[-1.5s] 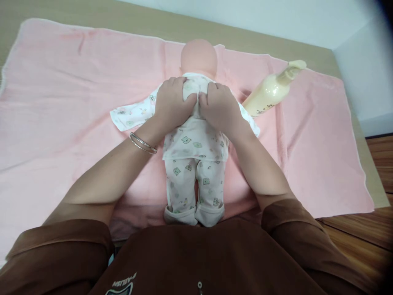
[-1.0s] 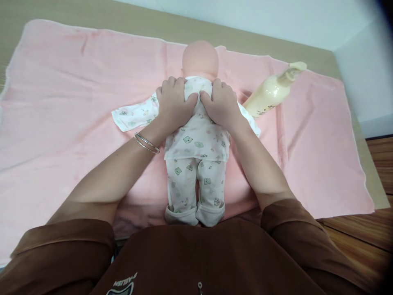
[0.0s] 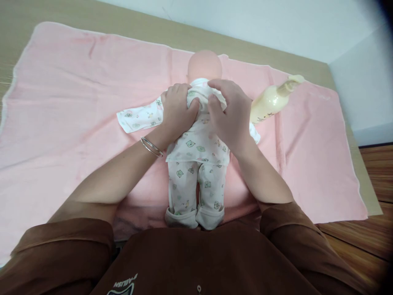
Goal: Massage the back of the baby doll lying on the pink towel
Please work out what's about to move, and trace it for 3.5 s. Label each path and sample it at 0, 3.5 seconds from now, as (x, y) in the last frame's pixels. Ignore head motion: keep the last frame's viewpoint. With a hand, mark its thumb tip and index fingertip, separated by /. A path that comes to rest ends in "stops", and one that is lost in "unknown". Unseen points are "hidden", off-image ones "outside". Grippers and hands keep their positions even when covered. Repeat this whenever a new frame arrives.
baby doll in white patterned pajamas: (198, 136) (204, 156)
left hand: (194, 100)/(197, 94) (170, 74)/outside
right hand: (212, 96)/(202, 87) (285, 44)/(298, 29)

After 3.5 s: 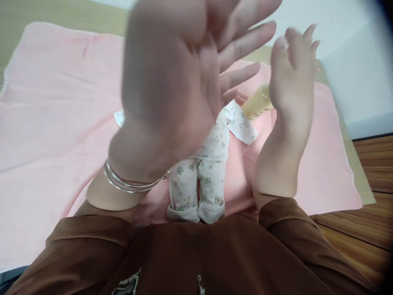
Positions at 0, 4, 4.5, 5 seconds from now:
baby doll in white patterned pajamas: (204, 149) (204, 149) (198, 134) (197, 134)
left hand: (168, 70)/outside (195, 73)/(204, 55) (187, 97)/(188, 87) (193, 90)/(192, 89)
right hand: (277, 40)/(290, 26) (233, 83)/(215, 45) (215, 95)/(207, 89) (198, 102)/(195, 87)

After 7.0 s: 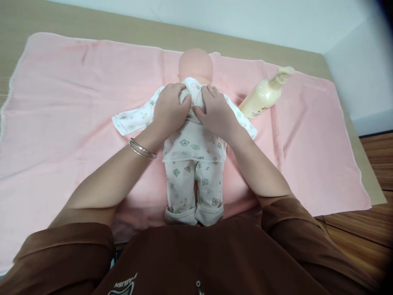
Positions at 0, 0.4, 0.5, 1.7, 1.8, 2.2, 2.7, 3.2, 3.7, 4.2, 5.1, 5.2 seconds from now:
left hand: (191, 93)/(190, 96) (196, 101)/(194, 98) (192, 96)/(191, 97) (196, 108)/(194, 99) (192, 105)/(192, 101) (191, 104)/(192, 101) (187, 95)/(189, 99) (184, 97)/(187, 101) (187, 100)/(187, 90) (186, 100)/(186, 97) (190, 106)/(193, 101) (187, 103)/(193, 104)
right hand: (196, 107)/(199, 94) (198, 99)/(202, 94) (197, 104)/(201, 93) (198, 99)/(205, 96) (197, 101)/(204, 97) (200, 96)/(201, 95) (198, 104)/(198, 98) (196, 106)/(203, 92) (197, 92)/(204, 98) (196, 93)/(205, 97) (198, 92)/(206, 96) (200, 95)/(206, 98)

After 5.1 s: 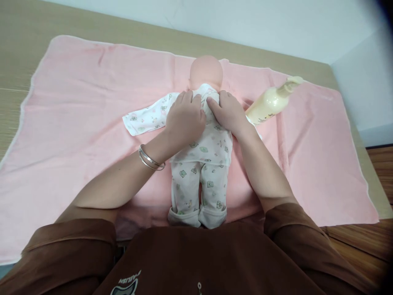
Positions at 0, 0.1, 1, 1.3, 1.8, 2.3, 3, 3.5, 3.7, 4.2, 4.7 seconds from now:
left hand: (199, 110)/(202, 105) (197, 106)/(202, 107) (200, 97)/(198, 98) (204, 112)/(205, 100) (199, 101)/(198, 97) (199, 100)/(197, 93) (197, 98)/(196, 91) (199, 98)/(198, 93) (199, 98)/(198, 93) (198, 99)/(197, 93) (195, 70)/(195, 84)
right hand: (208, 96)/(214, 101) (209, 99)/(214, 102) (206, 107)/(208, 103) (213, 95)/(213, 106) (208, 100)/(211, 105) (206, 95)/(212, 102) (204, 109)/(207, 92) (210, 104)/(213, 81) (207, 108)/(205, 91) (204, 110)/(208, 90) (223, 134)/(208, 107)

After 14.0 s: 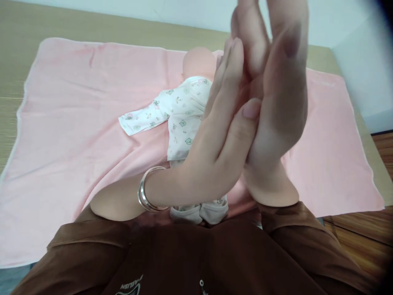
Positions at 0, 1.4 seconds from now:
left hand: (249, 115)/(255, 123) (186, 92)/(190, 90)

